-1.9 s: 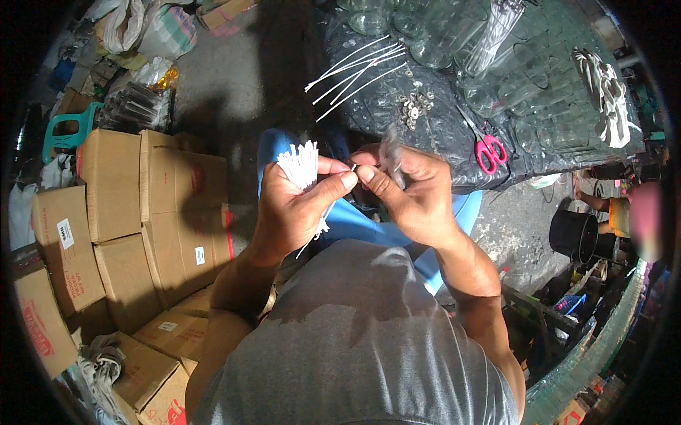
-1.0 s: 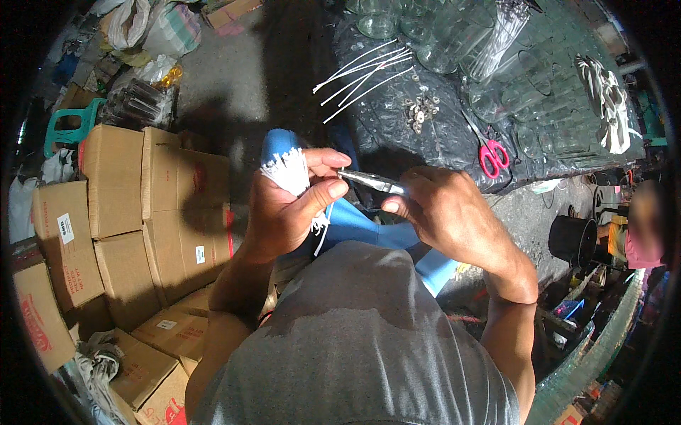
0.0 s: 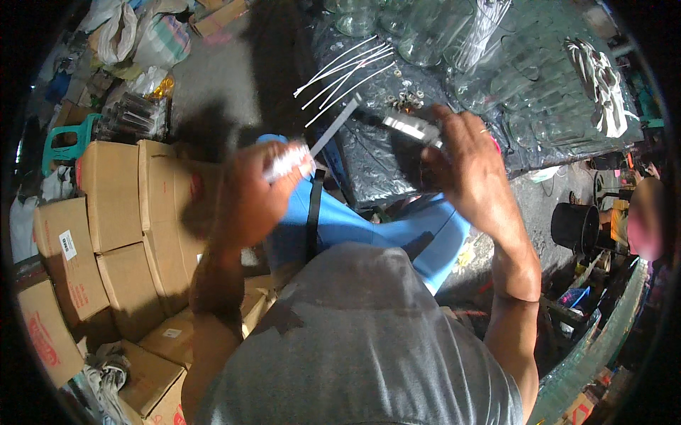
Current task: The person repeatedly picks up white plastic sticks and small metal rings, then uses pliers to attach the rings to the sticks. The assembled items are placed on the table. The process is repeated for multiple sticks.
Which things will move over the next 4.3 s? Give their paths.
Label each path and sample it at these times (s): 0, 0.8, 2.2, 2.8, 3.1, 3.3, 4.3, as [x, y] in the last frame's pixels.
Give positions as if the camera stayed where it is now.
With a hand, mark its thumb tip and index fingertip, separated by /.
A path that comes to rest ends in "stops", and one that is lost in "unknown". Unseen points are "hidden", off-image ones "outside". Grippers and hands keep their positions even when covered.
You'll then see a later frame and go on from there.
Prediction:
bundle of white sticks: [289, 164] [296, 178] [320, 199] [337, 162] [327, 164] [320, 167] [318, 170]
metal needle-nose pliers: [410, 127] [413, 107] [432, 128] [401, 140] [430, 133] [420, 132] [409, 150]
thin white stick: hidden hidden [370, 172] [336, 208] stops
left hand: [306, 164]/[301, 158] [310, 157]/[320, 158] [333, 209]/[338, 206] [365, 175]/[362, 167] [367, 173]/[371, 173] [359, 176]/[361, 172] [360, 177]/[358, 169]
right hand: [432, 151]/[438, 126] [418, 127]/[425, 117] [406, 149]/[408, 146] [379, 165]/[381, 162] [383, 154]/[378, 154] [378, 156]/[372, 154] [371, 166]/[367, 158]

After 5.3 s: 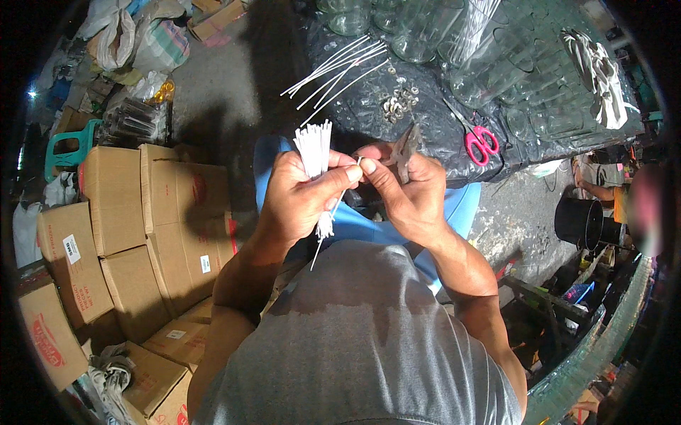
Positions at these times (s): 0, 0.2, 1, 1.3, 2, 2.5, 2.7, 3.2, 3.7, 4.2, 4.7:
bundle of white sticks: [317, 168] [314, 168] [299, 169] [298, 170] [328, 181] [293, 102] [331, 55] [306, 174] [336, 197] [331, 193] [299, 181]
metal needle-nose pliers: [404, 152] [398, 163] [383, 177] [381, 177] [400, 184] [438, 113] [398, 106] [409, 93] [408, 135] [399, 133] [387, 149]
thin white stick: [332, 216] [328, 220] [328, 216] [328, 219] [331, 242] hidden hidden hidden hidden hidden hidden
thin white stick: hidden hidden hidden hidden hidden hidden hidden hidden [364, 171] [360, 178] [334, 214]
small metal ring: [359, 160] [355, 165] [343, 162] [340, 164] [365, 175] hidden hidden hidden hidden hidden hidden
left hand: [354, 172]/[356, 166] [349, 171]/[352, 168] [341, 172]/[338, 149] [344, 174]/[340, 155] [365, 187]/[365, 171] [304, 116]/[294, 114] [329, 76]/[318, 70] [318, 157]/[329, 154] [352, 198]/[363, 178] [344, 197]/[354, 190] [322, 189]/[319, 182]
right hand: [365, 164]/[361, 156] [363, 168]/[360, 155] [393, 202]/[422, 199] [393, 203]/[422, 197] [392, 207]/[415, 188] [441, 135]/[445, 124] [412, 127]/[416, 115] [419, 116]/[431, 113] [386, 161]/[390, 157] [382, 153]/[385, 150] [371, 169]/[378, 164]

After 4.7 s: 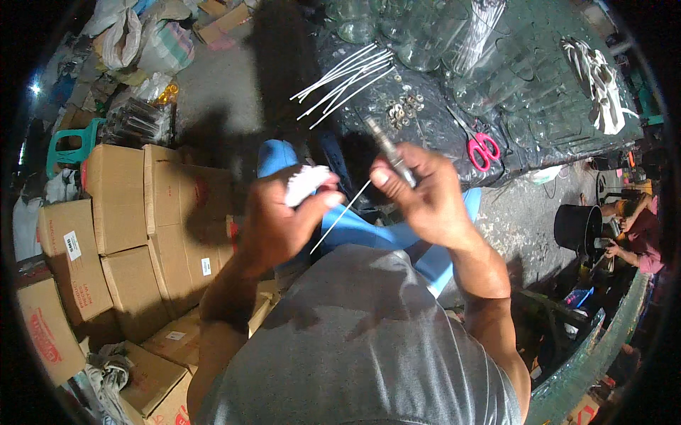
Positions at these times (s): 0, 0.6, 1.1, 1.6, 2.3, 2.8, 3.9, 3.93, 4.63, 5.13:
bundle of white sticks: [305, 185] [321, 177] [318, 177] [296, 176] [301, 184] [331, 188] [326, 208] [327, 206] [268, 177] [325, 176]
metal needle-nose pliers: [392, 154] [408, 147] [405, 150] [396, 174] [376, 182] [404, 156] [434, 105] [435, 112] [413, 144] [401, 157]
thin white stick: [340, 217] [335, 219] [333, 220] [321, 223] [325, 226] [357, 162] hidden hidden hidden hidden
thin white stick: hidden hidden hidden hidden hidden hidden [350, 185] [351, 183] [361, 193] [363, 185]
small metal ring: hidden [365, 174] [361, 172] [341, 172] [338, 172] [372, 140] hidden hidden hidden hidden
left hand: [329, 193]/[325, 186] [359, 185]/[361, 181] [356, 184]/[358, 183] [337, 178]/[332, 148] [340, 181]/[341, 167] [343, 176]/[342, 162] [343, 202]/[352, 194] [343, 201]/[352, 192] [285, 174]/[287, 171] [359, 188]/[358, 178]
right hand: [376, 173]/[383, 169] [371, 174]/[367, 166] [368, 174]/[362, 168] [392, 187]/[409, 180] [387, 205]/[413, 196] [403, 174]/[417, 166] [428, 131]/[427, 120] [422, 139]/[421, 127] [400, 163]/[408, 157] [380, 177]/[379, 173]

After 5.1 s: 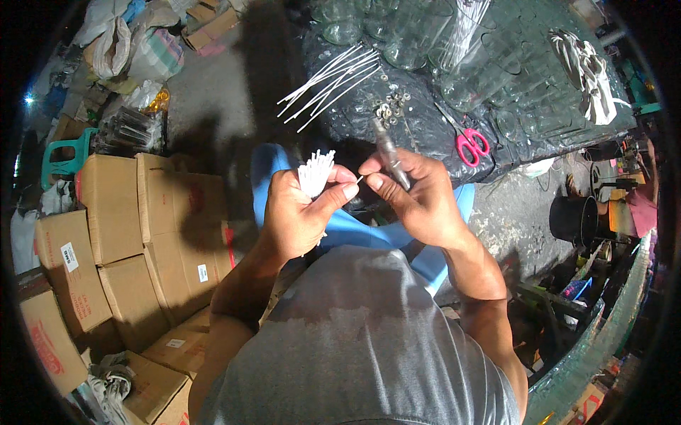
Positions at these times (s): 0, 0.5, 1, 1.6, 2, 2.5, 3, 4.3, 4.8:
bundle of white sticks: [315, 178] [310, 186] [308, 185] [284, 178] [293, 183] [319, 197] [304, 77] [325, 203] [319, 204]
metal needle-nose pliers: [390, 156] [396, 143] [393, 149] [381, 181] [369, 177] [376, 177] [422, 103] [370, 153] [370, 157]
thin white stick: [353, 186] [330, 217] [326, 221] [321, 211] [320, 219] hidden hidden hidden hidden
small metal ring: hidden [353, 174] [350, 173] [325, 165] [332, 171] hidden hidden hidden hidden
left hand: [350, 189]/[348, 179] [345, 187]/[345, 179] [342, 181]/[347, 179] [321, 172]/[324, 152] [331, 178]/[337, 163] [336, 174]/[345, 159] [306, 84]/[298, 78] [345, 199]/[353, 189] [336, 199]/[346, 196]
right hand: [370, 177]/[368, 173] [360, 172]/[356, 171] [359, 175]/[355, 171] [386, 197]/[416, 197] [385, 199]/[401, 181] [373, 211]/[395, 174] [436, 128]/[434, 114] [364, 179]/[359, 169] [362, 177]/[361, 172]

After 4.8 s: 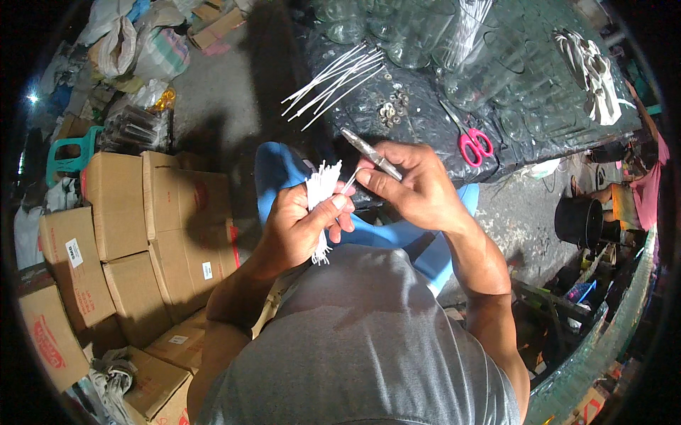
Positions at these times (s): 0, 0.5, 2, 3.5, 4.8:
bundle of white sticks: [321, 202] [267, 181] [316, 178] [289, 174] [275, 122]
metal needle-nose pliers: [372, 155] [388, 153] [402, 142] [373, 171] [401, 89]
thin white stick: [348, 185] [345, 209] [331, 217] [316, 216] hidden
small metal ring: hidden hidden [359, 168] [328, 162] hidden
left hand: [338, 197]/[349, 194] [299, 182]/[297, 173] [356, 178]/[359, 172] [327, 169]/[333, 156] [296, 109]/[308, 112]
right hand: [365, 175]/[364, 170] [383, 170]/[385, 164] [366, 168]/[360, 164] [381, 192]/[406, 178] [412, 102]/[417, 92]

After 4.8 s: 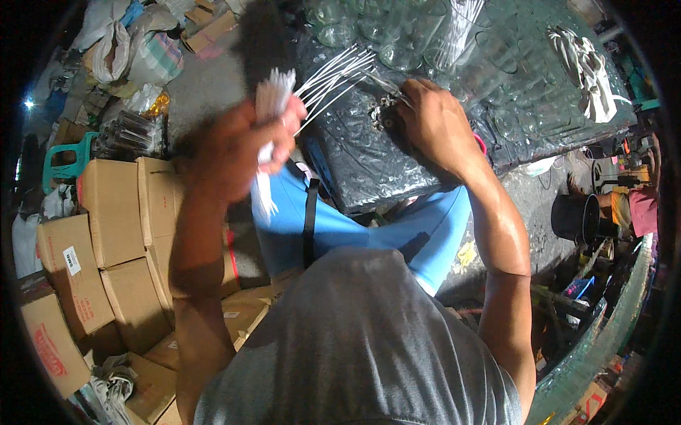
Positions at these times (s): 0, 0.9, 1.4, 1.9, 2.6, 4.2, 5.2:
bundle of white sticks: [268, 127] [328, 207] [327, 210] [315, 207] [259, 200] [303, 191] [301, 194]
metal needle-nose pliers: [394, 91] [361, 153] [362, 161] [355, 157] [406, 128] [386, 157] [373, 167]
thin white stick: hidden hidden hidden [336, 188] [343, 196] [320, 236] [322, 235]
left hand: [289, 115]/[301, 117] [343, 199]/[359, 196] [341, 204]/[356, 201] [328, 193]/[337, 192] [267, 183]/[272, 192] [340, 188]/[343, 187] [336, 193]/[337, 181]
right hand: [405, 105]/[411, 94] [354, 175]/[355, 170] [352, 181]/[350, 180] [348, 177]/[347, 174] [389, 150]/[389, 147] [354, 180]/[355, 175] [356, 186]/[356, 179]

